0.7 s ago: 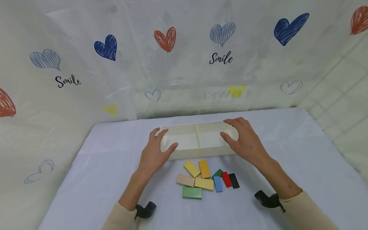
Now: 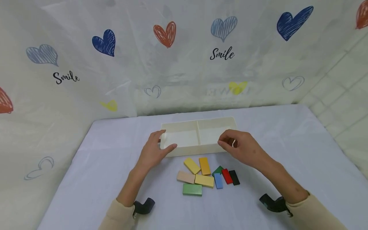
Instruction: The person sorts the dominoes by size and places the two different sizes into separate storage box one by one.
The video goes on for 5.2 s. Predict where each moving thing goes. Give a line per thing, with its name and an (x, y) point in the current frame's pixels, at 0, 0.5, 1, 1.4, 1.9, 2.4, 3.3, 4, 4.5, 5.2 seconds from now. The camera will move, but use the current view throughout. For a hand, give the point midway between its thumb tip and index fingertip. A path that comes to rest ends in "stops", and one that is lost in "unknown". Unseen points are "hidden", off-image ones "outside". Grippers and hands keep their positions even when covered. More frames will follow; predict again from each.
orange domino: (205, 166) (205, 166) (205, 166) (205, 166) (205, 166) (205, 166) (205, 169) (201, 160) (200, 152) (197, 141)
right hand: (225, 146) (217, 159) (212, 167) (211, 170) (210, 171) (208, 170) (207, 165) (204, 155) (204, 147) (204, 136)

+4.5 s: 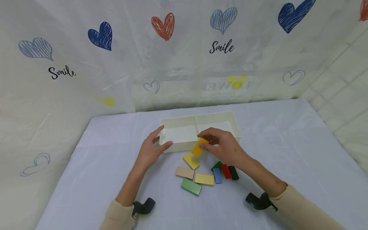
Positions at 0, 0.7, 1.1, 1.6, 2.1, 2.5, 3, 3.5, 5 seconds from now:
orange domino: (200, 148) (197, 136) (195, 131) (192, 127) (191, 124) (190, 123) (190, 122) (190, 126) (190, 130)
right hand: (203, 143) (203, 131) (202, 127) (200, 124) (200, 121) (198, 120) stops

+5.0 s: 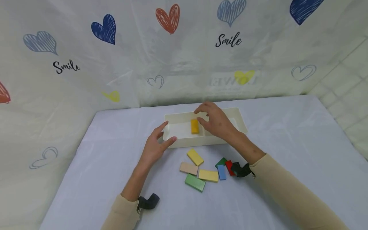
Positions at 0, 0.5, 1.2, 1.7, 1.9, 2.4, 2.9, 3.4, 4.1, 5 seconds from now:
right hand: (201, 117) (203, 120) (202, 132) (201, 138) (201, 140) (199, 147) (198, 153) (198, 159) (199, 163) (199, 163)

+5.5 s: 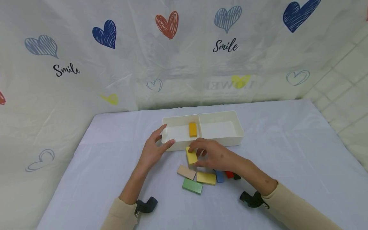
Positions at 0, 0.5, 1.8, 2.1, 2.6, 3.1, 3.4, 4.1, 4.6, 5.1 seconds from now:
yellow domino: (191, 155) (190, 153) (190, 138) (191, 136) (190, 133) (190, 130) (190, 129) (187, 128) stops
right hand: (196, 160) (195, 159) (195, 144) (195, 142) (194, 139) (194, 135) (194, 133) (191, 133) (189, 132) (189, 131)

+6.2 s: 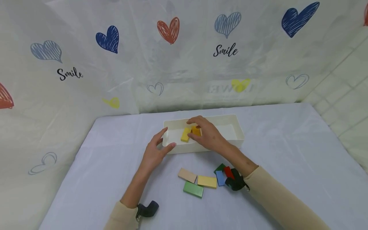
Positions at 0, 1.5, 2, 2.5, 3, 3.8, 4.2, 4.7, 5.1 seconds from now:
right hand: (192, 130) (196, 141) (198, 148) (199, 153) (200, 156) (203, 163) (205, 163) (206, 168) (206, 174)

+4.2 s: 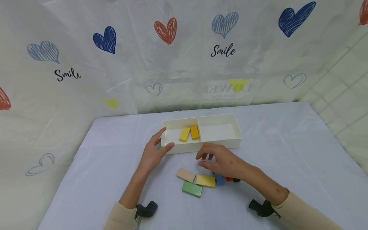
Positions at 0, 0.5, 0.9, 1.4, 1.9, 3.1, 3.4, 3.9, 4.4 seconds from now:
yellow domino: (206, 181) (206, 181) (206, 181) (206, 181) (205, 181) (203, 172) (202, 170) (202, 167) (200, 160)
right hand: (203, 163) (203, 168) (204, 173) (205, 176) (206, 181) (204, 176) (203, 173) (202, 169) (201, 162)

